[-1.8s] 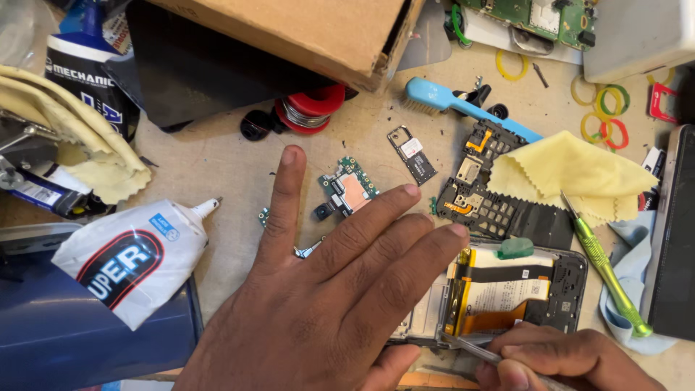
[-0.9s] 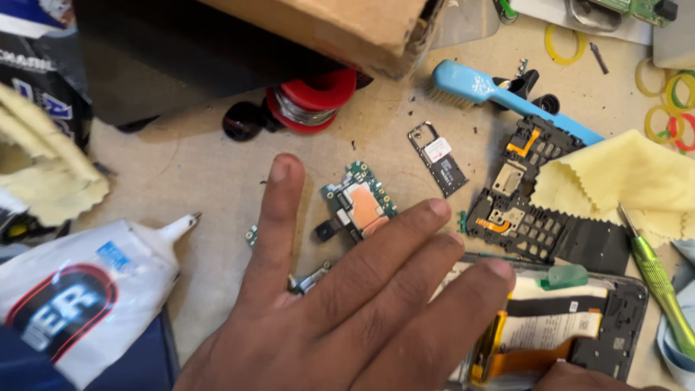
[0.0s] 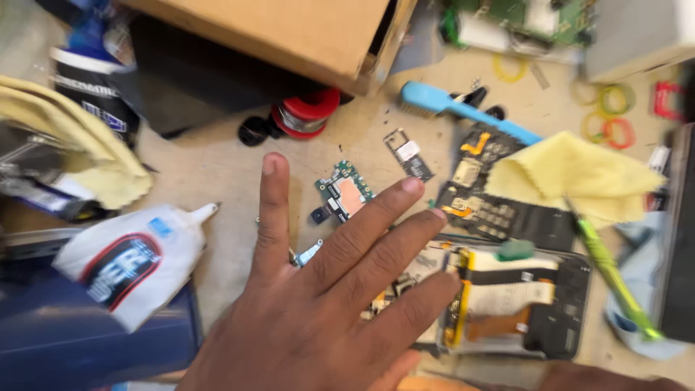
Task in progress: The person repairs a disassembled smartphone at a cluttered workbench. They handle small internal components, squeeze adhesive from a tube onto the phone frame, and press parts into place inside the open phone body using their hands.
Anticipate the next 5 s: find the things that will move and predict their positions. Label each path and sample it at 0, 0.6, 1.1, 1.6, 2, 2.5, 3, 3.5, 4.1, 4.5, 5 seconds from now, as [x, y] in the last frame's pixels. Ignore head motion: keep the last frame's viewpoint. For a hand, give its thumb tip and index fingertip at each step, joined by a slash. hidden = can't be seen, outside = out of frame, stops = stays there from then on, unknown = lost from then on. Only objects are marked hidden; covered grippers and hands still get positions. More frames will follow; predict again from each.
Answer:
metal tweezers: hidden hidden [579, 255] [561, 262] stops
small clear zip bag: hidden hidden [355, 304] [384, 345] [410, 337] [450, 359] [435, 359] [413, 336] [408, 335] [398, 334] [440, 336]
left hand: [419, 352]/[434, 285] outside/[357, 357] [342, 308]/[348, 280] [392, 360]/[393, 350] [396, 369]/[397, 302] outside/[444, 371] [431, 386]/[438, 312] [396, 343]/[394, 275] [388, 339]/[379, 265] [409, 353]/[364, 268] [412, 366]/[415, 325]
right hand: [652, 351]/[653, 328] [515, 344]/[534, 330] [544, 186]/[597, 151] [413, 333]/[419, 293] [457, 342]/[445, 339] [441, 381]/[452, 378] outside outside/[452, 385] [427, 388]/[447, 383] [410, 378]/[438, 359] [467, 354]/[465, 348]

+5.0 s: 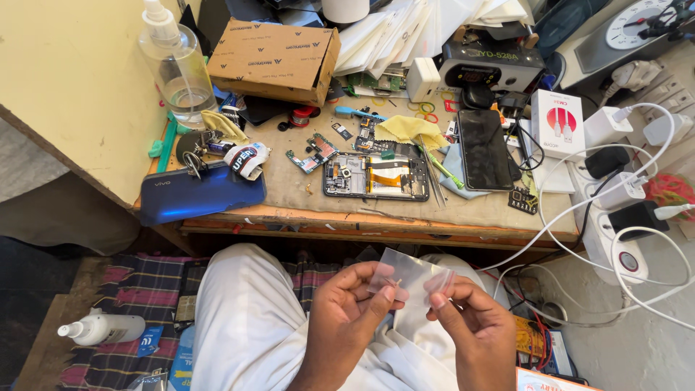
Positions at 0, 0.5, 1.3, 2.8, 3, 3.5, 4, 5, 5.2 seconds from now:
small clear zip bag: [410, 281] [408, 292] [414, 290] [410, 302] [410, 300] [411, 301] [408, 300] [408, 304] [411, 308]
tiny orange flex cable: [399, 283] hidden hidden hidden hidden [414, 296] [414, 298] hidden hidden
left hand: [390, 291]/[390, 272] [392, 296]/[385, 269] [391, 295]/[396, 287] [378, 286]/[393, 285] [379, 286]/[392, 284] [378, 291]/[391, 279] [380, 292]/[390, 282] [384, 305]/[389, 281] [387, 313]/[391, 281]
right hand: [436, 299]/[435, 297] [433, 309]/[434, 303] [438, 311]/[438, 303] [403, 333]/[412, 301] [395, 333]/[409, 299] [403, 328]/[408, 299] [394, 336]/[404, 305] [399, 334]/[399, 309] [403, 336]/[403, 313]

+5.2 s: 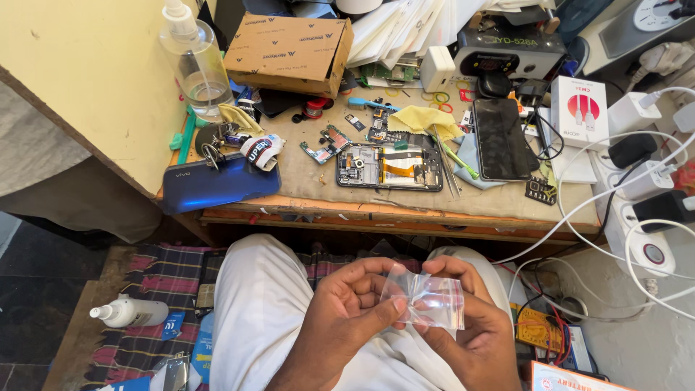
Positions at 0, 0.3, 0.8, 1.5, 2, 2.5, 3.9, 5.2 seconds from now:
small clear zip bag: [424, 299] [422, 300] [418, 297] [420, 299] [415, 293] [415, 294] [397, 298] [378, 285]
left hand: [400, 303]/[404, 272] [404, 309]/[394, 261] [401, 306]/[384, 252] [407, 313]/[396, 266] [400, 297]/[386, 260] [401, 304]/[393, 274] [396, 305]/[371, 269] [390, 274]/[396, 240]
right hand: [416, 327]/[416, 304] [411, 327]/[413, 304] [417, 330]/[413, 302] [431, 322]/[420, 306] [418, 326]/[410, 303] [431, 320]/[417, 314] [430, 310]/[422, 300] [423, 314]/[393, 291]

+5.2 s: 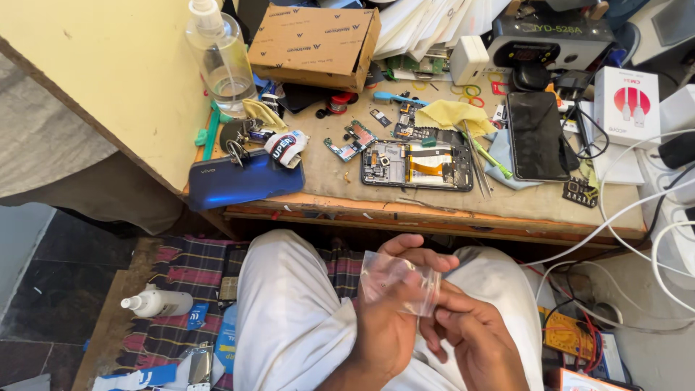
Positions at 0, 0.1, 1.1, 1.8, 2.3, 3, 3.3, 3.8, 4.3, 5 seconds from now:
small clear zip bag: [400, 283] [400, 286] [351, 263] hidden hidden hidden hidden hidden hidden hidden
open smartphone body with battery: [417, 166] [417, 166] [417, 166] [417, 166] [417, 166] [417, 166] [417, 166] [417, 166] [426, 170] [438, 170]
left hand: [413, 274]/[420, 239] [399, 267]/[418, 248] [317, 239]/[362, 254] [378, 239]/[371, 230] [390, 221]/[377, 199] [395, 235]/[384, 214] [396, 244]/[388, 213] [398, 249]/[390, 216] [397, 249]/[389, 216] [397, 245]/[385, 211]
right hand: [445, 315]/[415, 290] [440, 311]/[416, 294] [446, 273]/[408, 274] [446, 252]/[425, 251] [438, 170]/[396, 158] [423, 216]/[420, 213] [414, 216]/[415, 218] [415, 211]/[414, 200] [420, 230]/[407, 210] [426, 223]/[419, 204]

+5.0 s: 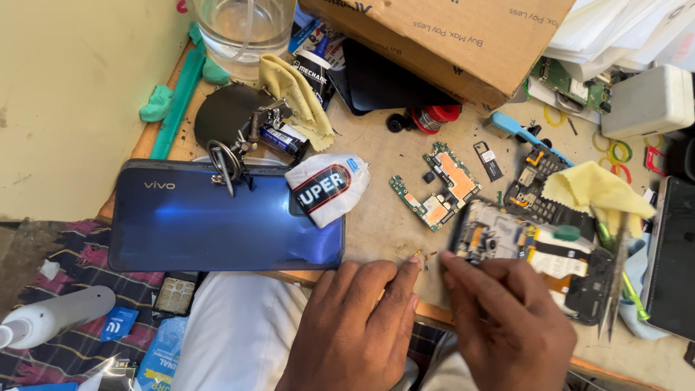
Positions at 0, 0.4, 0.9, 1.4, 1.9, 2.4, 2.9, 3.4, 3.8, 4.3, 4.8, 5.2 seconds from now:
tiny orange flex cable: [430, 257] [427, 255] [423, 258] [416, 266] [407, 265] [410, 264] [414, 266] [414, 266] [408, 261] hidden hidden hidden
left hand: [412, 304]/[413, 258] [407, 305]/[411, 256] [411, 298]/[412, 261] [392, 326]/[404, 286] [386, 316]/[401, 277] [396, 313]/[402, 274] [402, 308]/[403, 273] [399, 304]/[407, 271] [407, 280]/[400, 261] [392, 258]/[384, 247] [384, 242]/[371, 234] [385, 243]/[376, 231]
right hand: [452, 276]/[454, 253] [454, 293]/[436, 265] [460, 310]/[434, 272] [454, 335]/[425, 284] [442, 332]/[416, 284] [447, 330]/[418, 290] [440, 328]/[416, 289] [442, 329]/[420, 289] [427, 313]/[415, 283] [408, 297]/[398, 265] [418, 276]/[417, 262] [416, 270]/[415, 257]

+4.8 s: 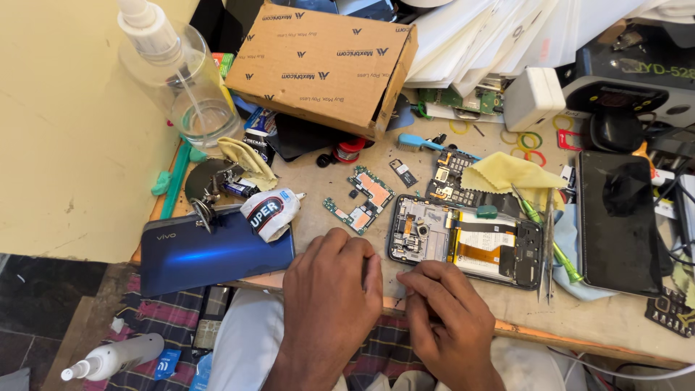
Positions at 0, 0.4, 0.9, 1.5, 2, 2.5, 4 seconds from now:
tiny orange flex cable: hidden hidden hidden [395, 284] [431, 300] [440, 332] outside
left hand: [376, 262]/[364, 257] [377, 262]/[366, 253] [374, 264]/[366, 256] [378, 268]/[386, 266] [414, 305]/[422, 298] [430, 356]/[433, 347] outside
right hand: [415, 289]/[408, 275] [413, 283]/[406, 271] [414, 281]/[409, 269] [411, 296]/[405, 273] [434, 320]/[435, 308] [444, 358]/[451, 354] outside

